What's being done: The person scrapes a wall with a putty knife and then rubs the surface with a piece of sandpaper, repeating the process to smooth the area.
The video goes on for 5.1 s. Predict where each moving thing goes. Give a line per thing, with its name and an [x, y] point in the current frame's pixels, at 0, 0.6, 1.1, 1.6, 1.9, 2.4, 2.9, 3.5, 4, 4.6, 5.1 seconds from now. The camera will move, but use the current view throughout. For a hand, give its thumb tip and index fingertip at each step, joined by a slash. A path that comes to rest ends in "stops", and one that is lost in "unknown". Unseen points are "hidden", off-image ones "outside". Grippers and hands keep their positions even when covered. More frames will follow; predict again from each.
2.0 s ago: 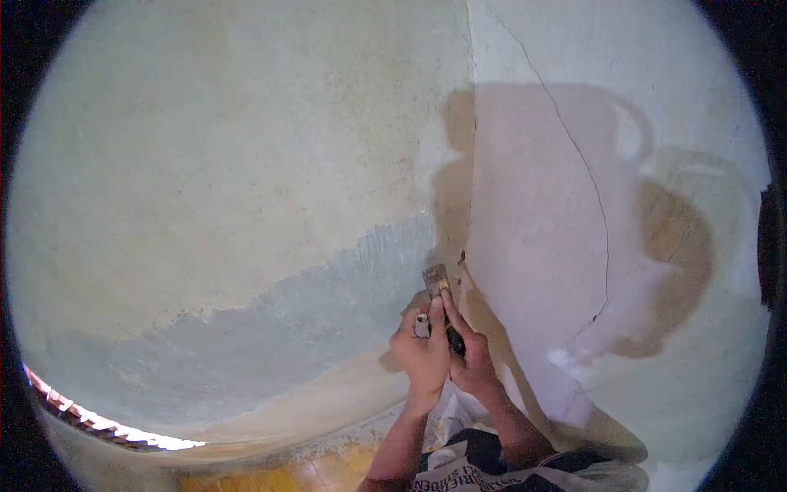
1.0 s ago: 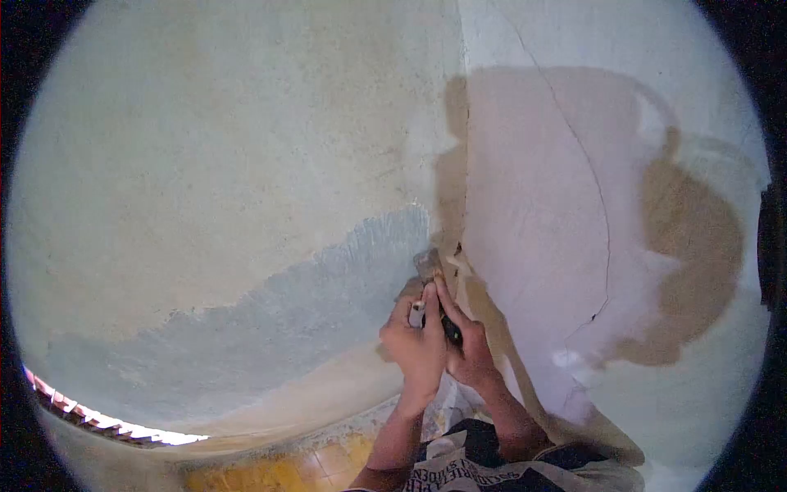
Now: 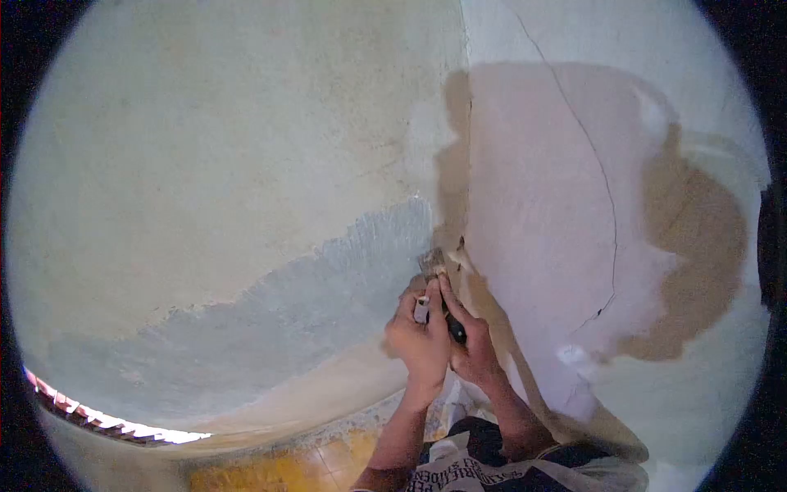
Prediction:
putty knife with black and yellow handle: [443, 296] [440, 300] [440, 292] [438, 303] [445, 293] [442, 301] [442, 266] [444, 290] [448, 292] [450, 283] [450, 294]
folded piece of sandpaper: [421, 310] [418, 310] [415, 300] [418, 311] [424, 302] [422, 306] [418, 273] [420, 295] [428, 296] stops
left hand: [430, 280]/[428, 284] [427, 286]/[428, 289] [426, 286]/[425, 285] [424, 291]/[424, 295] [431, 287]/[428, 293] [429, 290]/[426, 294] [424, 264]/[423, 267] [425, 282]/[423, 286] [431, 284]/[427, 293] [434, 268]/[432, 281] [431, 274]/[427, 283]
right hand: [437, 322]/[447, 271] [437, 333]/[444, 279] [432, 326]/[439, 274] [434, 333]/[444, 280] [438, 330]/[445, 276] [435, 324]/[446, 275] [431, 307]/[446, 251] [431, 322]/[443, 269] [434, 327]/[447, 271] [439, 317]/[448, 262] [439, 330]/[449, 272]

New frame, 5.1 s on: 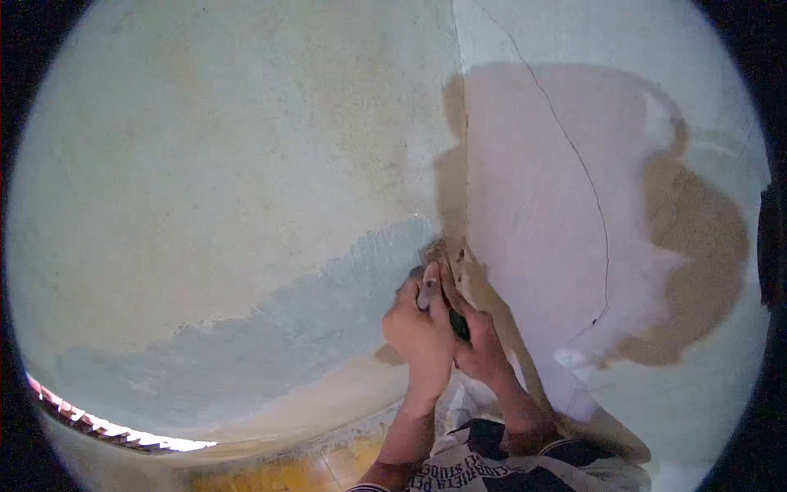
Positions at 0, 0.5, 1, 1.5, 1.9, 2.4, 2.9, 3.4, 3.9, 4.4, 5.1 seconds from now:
putty knife with black and yellow handle: [446, 293] [443, 280] [439, 275] [440, 272] [445, 285] [398, 443] [433, 453] [426, 482] [325, 440] [292, 379] [288, 372]
folded piece of sandpaper: [427, 293] [422, 281] [418, 266] [417, 260] [425, 275] [367, 428] [319, 458] [312, 473] [292, 435] [252, 371] [248, 365]
left hand: [428, 275]/[425, 283] [424, 267]/[421, 277] [421, 262]/[417, 271] [418, 245]/[410, 254] [431, 265]/[424, 262] [376, 433]/[378, 435] [331, 458]/[335, 453] [324, 471]/[331, 467] [302, 432]/[309, 411] [261, 351]/[268, 359] [256, 338]/[264, 347]
right hand: [438, 327]/[445, 273] [430, 316]/[440, 263] [427, 316]/[440, 257] [431, 305]/[437, 244] [438, 315]/[453, 252] [402, 461]/[408, 443] [436, 474]/[442, 460] outside [334, 463]/[335, 439] [310, 404]/[304, 377] [309, 395]/[300, 369]

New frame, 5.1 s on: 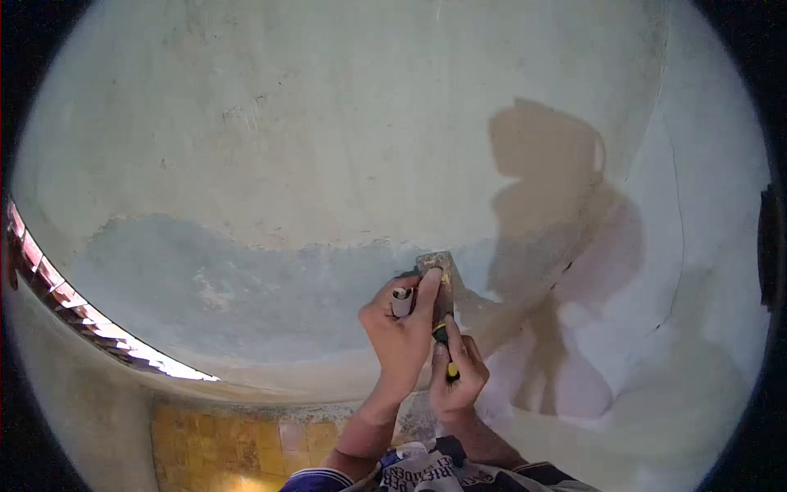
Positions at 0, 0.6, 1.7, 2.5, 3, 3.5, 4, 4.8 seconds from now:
putty knife with black and yellow handle: [441, 319] [440, 317] [570, 296] [583, 299] [507, 388] [559, 324] [591, 295] [584, 312]
folded piece of sandpaper: [401, 303] [400, 295] [512, 337] [469, 359] [470, 364] [543, 293] [576, 267] [574, 280]
left hand: [431, 277]/[426, 288] [430, 272]/[426, 292] [539, 326]/[533, 323] [493, 350]/[490, 347] [492, 362]/[489, 349] [562, 290]/[551, 293] [597, 257]/[586, 264] [592, 266]/[582, 283]
right hand: [442, 347]/[451, 318] [437, 342]/[448, 315] [562, 323]/[576, 300] [575, 323]/[588, 299] [503, 414]/[502, 392] [561, 343]/[538, 353] [588, 310]/[568, 325] [583, 320]/[564, 339]

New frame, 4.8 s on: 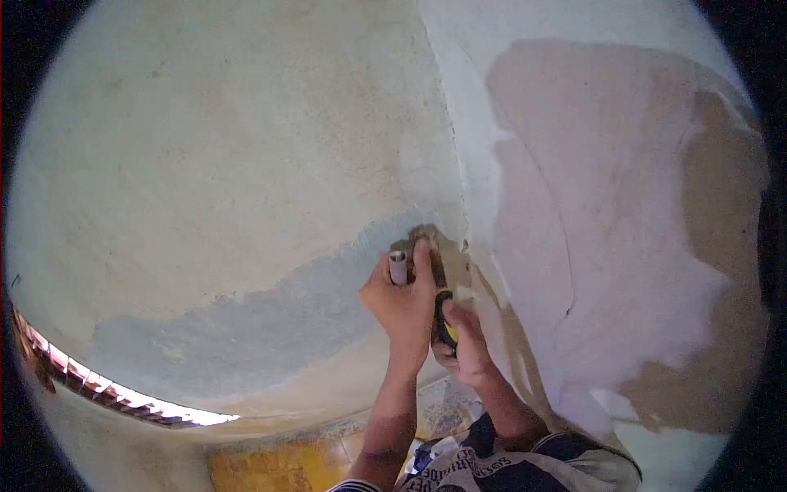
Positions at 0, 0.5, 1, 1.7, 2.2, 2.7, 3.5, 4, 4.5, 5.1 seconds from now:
putty knife with black and yellow handle: [440, 292] [443, 278] [443, 286] [443, 278] [443, 275] [443, 277] [437, 280] [440, 293] [441, 258] [390, 406]
folded piece of sandpaper: [398, 267] [405, 247] [404, 264] [405, 249] [409, 265] [410, 277] [407, 268] [417, 285] [419, 248] [364, 423]
left hand: [418, 245]/[416, 266] [427, 230]/[422, 246] [420, 241]/[417, 264] [424, 229]/[414, 245] [427, 253]/[418, 274] [424, 252]/[423, 273] [420, 250]/[421, 267] [426, 270]/[423, 266] [425, 230]/[422, 241] [358, 418]/[370, 415]
right hand: [450, 298]/[440, 320] [449, 288]/[442, 311] [452, 290]/[442, 315] [451, 290]/[435, 319] [450, 285]/[442, 317] [449, 285]/[440, 315] [445, 288]/[427, 311] [447, 295]/[433, 319] [446, 271]/[432, 297] [375, 438]/[386, 418]

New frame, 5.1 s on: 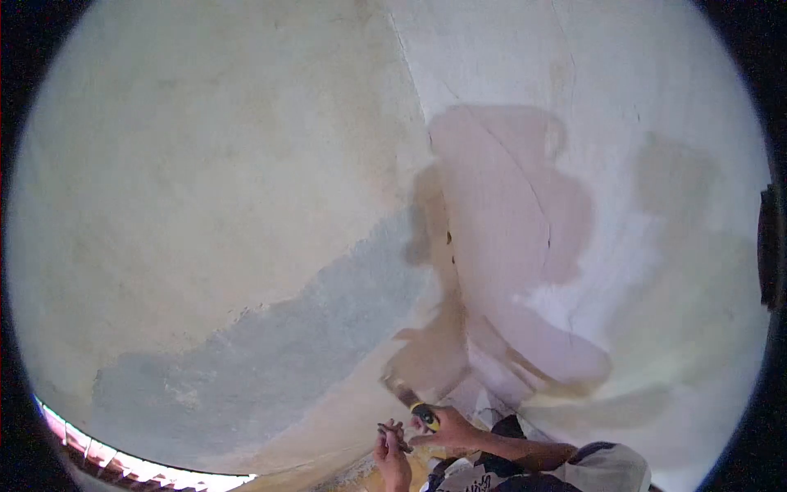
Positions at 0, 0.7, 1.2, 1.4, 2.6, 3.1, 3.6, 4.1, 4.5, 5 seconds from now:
putty knife with black and yellow handle: [416, 406] [396, 456] [445, 444] [449, 428] [411, 426] [436, 418] [482, 399] [496, 386] [508, 382] [511, 386]
folded piece of sandpaper: [392, 437] [375, 477] [407, 476] [407, 465] [384, 440] [376, 449] [420, 386] [412, 318] [421, 231] [403, 225]
left hand: [386, 433]/[396, 428] [376, 471]/[381, 470] [409, 469]/[409, 465] [398, 453]/[400, 456] [394, 448]/[385, 443] [376, 442]/[377, 443] [405, 379]/[418, 386] [409, 330]/[408, 311] [440, 252]/[441, 220] [419, 258]/[422, 221]
right hand: [411, 441]/[415, 420] [385, 487]/[395, 480] [421, 471]/[435, 469] [422, 454]/[436, 452] [401, 445]/[404, 442] [427, 445]/[434, 436] [474, 423]/[480, 418] [492, 409]/[501, 404] [504, 403]/[509, 399] [505, 410]/[509, 404]

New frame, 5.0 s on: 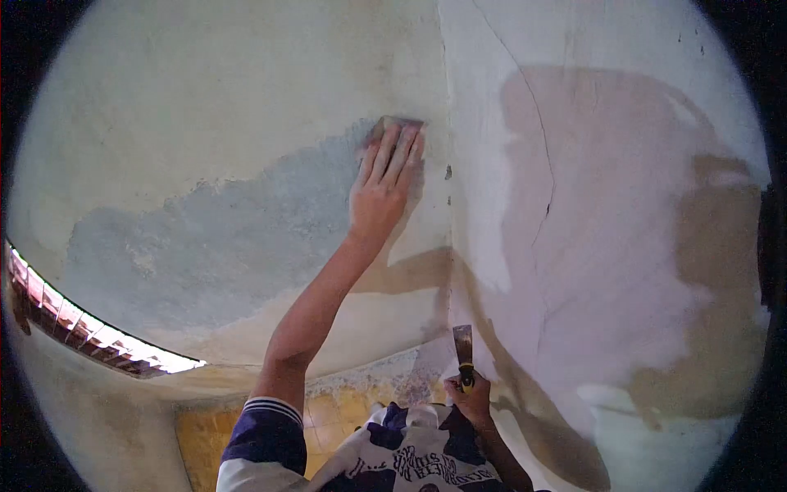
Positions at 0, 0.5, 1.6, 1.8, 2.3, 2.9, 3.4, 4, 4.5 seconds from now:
putty knife with black and yellow handle: [465, 362] [469, 368] [453, 360] [452, 362] [467, 341] [421, 233] [425, 219] stops
folded piece of sandpaper: [396, 139] [401, 206] [420, 264] [421, 173] [391, 335] [319, 376] [368, 301] [428, 239] [436, 237]
left hand: [404, 179]/[417, 140] [402, 248]/[422, 226] [425, 284]/[439, 271] [433, 215]/[452, 183] [389, 340]/[399, 337] [324, 351]/[324, 373] [376, 282]/[377, 278] [421, 188]/[417, 197] [419, 179]/[416, 193]
right hand: [449, 384]/[455, 380] [447, 386]/[456, 384] [453, 380]/[454, 380] [452, 381]/[454, 380] [458, 360]/[468, 336] [421, 253]/[430, 230] [423, 239]/[436, 212] [431, 229]/[425, 226] [428, 231]/[423, 222]

